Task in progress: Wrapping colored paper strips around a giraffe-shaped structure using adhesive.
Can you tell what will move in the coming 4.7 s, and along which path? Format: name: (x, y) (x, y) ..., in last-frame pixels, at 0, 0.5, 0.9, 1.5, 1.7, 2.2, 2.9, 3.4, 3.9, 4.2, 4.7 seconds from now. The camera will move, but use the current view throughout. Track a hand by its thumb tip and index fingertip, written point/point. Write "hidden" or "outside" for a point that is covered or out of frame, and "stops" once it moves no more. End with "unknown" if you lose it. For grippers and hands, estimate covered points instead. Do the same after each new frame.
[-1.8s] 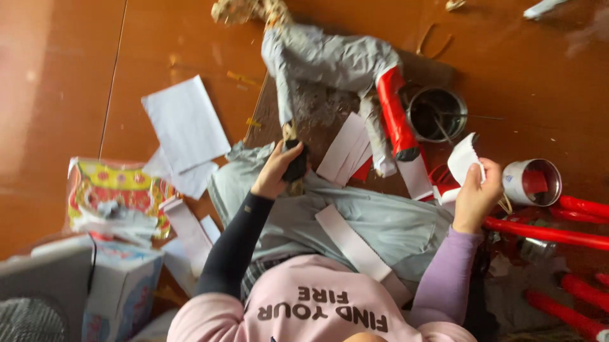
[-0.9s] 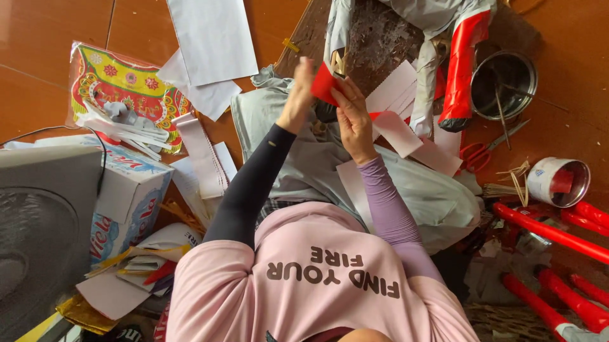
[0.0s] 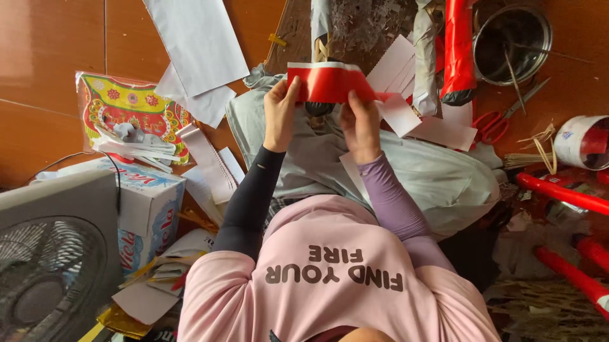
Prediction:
paper-covered bamboo giraffe figure: (426, 24) (426, 24) (422, 29) (423, 4) (426, 1) outside outside outside outside outside outside
long red paper strip with white back: (328, 83) (344, 80) (343, 81) (326, 86) (326, 87) (319, 82) (315, 39) (358, 69) (366, 50) (351, 58) (302, 44)
left hand: (296, 79)/(304, 86) (303, 85)/(294, 75) (327, 83)/(316, 67) (337, 91)/(319, 70) (329, 82)/(328, 68) (291, 63)/(250, 34) (372, 33)/outside (333, 69)/(311, 40) (320, 67)/(308, 57) (336, 83)/(313, 40) outside
right hand: (355, 90)/(347, 99) (351, 84)/(350, 79) (349, 86)/(352, 77) (326, 67)/(314, 77) (319, 60)/(312, 69) (328, 55)/(308, 60) (308, 72)/(330, 45) (337, 66)/(332, 64) (324, 54)/(314, 60) (330, 34)/(314, 45) (329, 41)/(298, 51)

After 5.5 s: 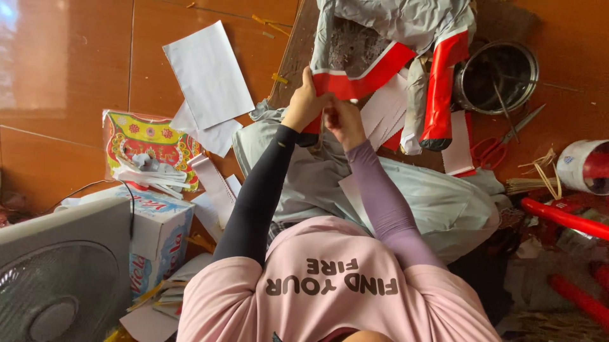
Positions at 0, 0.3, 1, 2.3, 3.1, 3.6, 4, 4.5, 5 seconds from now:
paper-covered bamboo giraffe figure: (395, 19) (403, 18) (407, 11) (422, 5) outside outside (404, 26) (355, 28) (362, 15)
long red paper strip with white back: (343, 85) (350, 84) (318, 112) (322, 102) (311, 97) (322, 88) (323, 122) (305, 131) (310, 123)
wooden glue stick: (506, 112) (506, 112) (506, 112) (506, 112) (506, 112) (506, 112) (490, 112) (474, 111) (488, 104)
left hand: (329, 92)/(307, 64) (329, 94)/(311, 64) (343, 29)/outside (338, 59)/(299, 11) (332, 45)/(318, 27) (338, 74)/(311, 15) (334, 35)/(302, 0) (309, 41)/(312, 31) (315, 31)/(317, 25)
right hand: (339, 95)/(332, 99) (326, 66)/(315, 73) (333, 68)/(322, 74) (335, 31)/(314, 49) (332, 57)/(328, 48) outside/(315, 4) (343, 30)/(331, 16) (468, 114)/(481, 115) (482, 125)/(503, 118)

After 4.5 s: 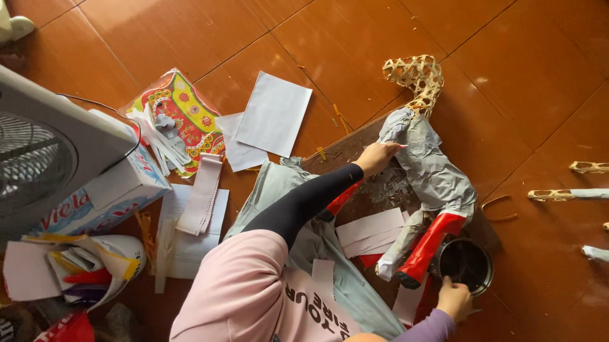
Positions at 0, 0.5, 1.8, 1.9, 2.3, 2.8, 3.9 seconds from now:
paper-covered bamboo giraffe figure: (430, 166) (435, 164) (445, 168) (447, 168) (453, 182) stops
long red paper strip with white back: (344, 196) (348, 194) (358, 181) (362, 180) (372, 183) (366, 187) (368, 187)
wooden glue stick: (457, 276) (467, 279) (494, 267) (514, 258) (427, 187) (439, 201) (512, 324)
left hand: (399, 150)/(403, 146) (403, 148)/(405, 146) (410, 141)/(412, 139) (409, 144)/(413, 142) (405, 158)/(419, 146) (401, 163)/(415, 147) (416, 150)/(422, 158)
right hand: (450, 275)/(457, 283) (454, 291)/(470, 296) (479, 291)/(473, 288) (486, 286)/(487, 284) (424, 218)/(428, 209) (438, 217)/(442, 210) (411, 172)/(410, 170)

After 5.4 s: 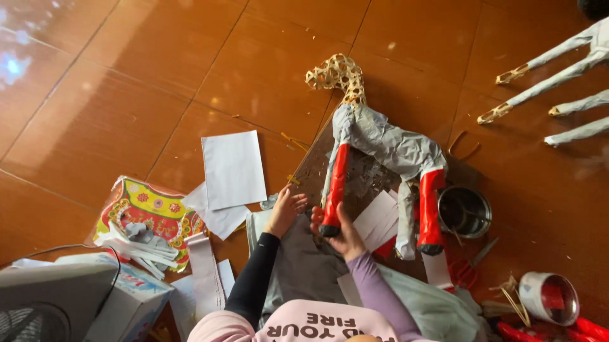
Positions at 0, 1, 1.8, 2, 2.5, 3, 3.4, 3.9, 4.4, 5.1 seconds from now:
paper-covered bamboo giraffe figure: (388, 143) (362, 134) (352, 125) stops
long red paper strip with white back: (337, 185) (393, 178) (367, 193) stops
black paper sheet: hidden hidden outside outside outside (421, 303) (386, 256) (368, 249) (375, 261) (367, 269)
left hand: (287, 190)/(292, 182) (296, 179)/(322, 195) (339, 185)/(349, 187) (308, 200)/(316, 197) (312, 208)/(318, 204) (336, 239)/(337, 247) (376, 254)/(376, 256) (365, 247)/(370, 248) (359, 257)/(360, 257) (353, 264)/(357, 264)
right hand: (342, 204)/(320, 206) (408, 223)/(388, 217) outside outside outside unknown

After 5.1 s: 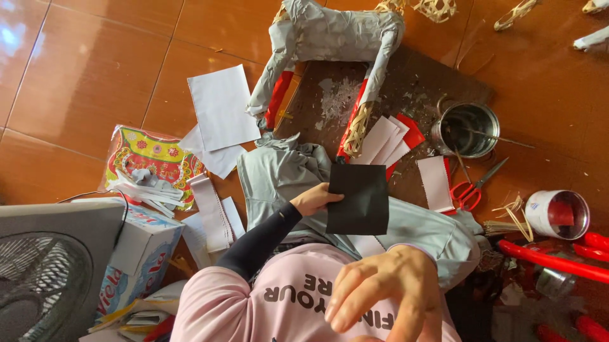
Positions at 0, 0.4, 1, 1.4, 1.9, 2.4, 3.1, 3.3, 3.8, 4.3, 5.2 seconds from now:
black paper sheet: (358, 199) (362, 196) (369, 188) (368, 188) (358, 188) (365, 193) (353, 211) (340, 214) (346, 194) (352, 183) (346, 141)
black paper sheet: hidden hidden (384, 178) (384, 186) (530, 314) hidden hidden hidden hidden hidden hidden
left hand: (344, 195)/(349, 195) (345, 194)/(350, 193) (353, 191)/(363, 188) (358, 196)/(359, 201) (356, 194)/(362, 195) (363, 200)/(371, 203) (338, 218)/(349, 212) (328, 224)/(340, 214) (312, 165)/(338, 174) (329, 166)/(343, 171) (341, 140)/(345, 132)
right hand: outside (396, 177)/(401, 182) (373, 200)/(367, 198) (372, 207)/(369, 218) (546, 318)/(554, 315) (513, 329)/(529, 331) (394, 204)/(392, 201) (398, 207)/(375, 196) (374, 191)/(376, 180) (375, 185)/(386, 165) (362, 145)/(366, 143)

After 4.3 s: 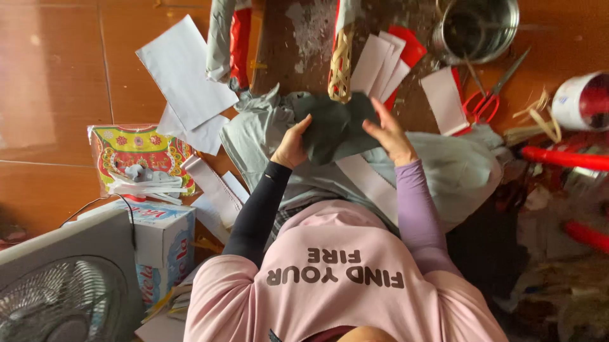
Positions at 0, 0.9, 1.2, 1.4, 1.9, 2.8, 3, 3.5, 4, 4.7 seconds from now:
paper-covered bamboo giraffe figure: (344, 19) (344, 19) (344, 19) (344, 19) outside outside outside outside (270, 4) (329, 24)
black paper sheet: (338, 128) (318, 82) (314, 78) (314, 73) (324, 77) (350, 81) (344, 78) (331, 81) (334, 86) (321, 94)
left hand: (308, 115)/(325, 117) (311, 83)/(315, 72) (325, 88)/(322, 75) (326, 82)/(319, 69) (330, 66)/(319, 54) (341, 71)/(328, 49) (338, 69)/(330, 50) (340, 70)/(335, 58) (342, 77)/(340, 67) (327, 70)/(335, 76)
right hand: (364, 123)/(372, 97) (335, 85)/(340, 81) (333, 81)/(339, 77) (332, 79)/(337, 75) (331, 70)/(335, 70) (345, 94)/(340, 100) (344, 73)/(343, 72) (342, 80)/(341, 67) (343, 75)/(347, 72) (353, 157)/(361, 143)

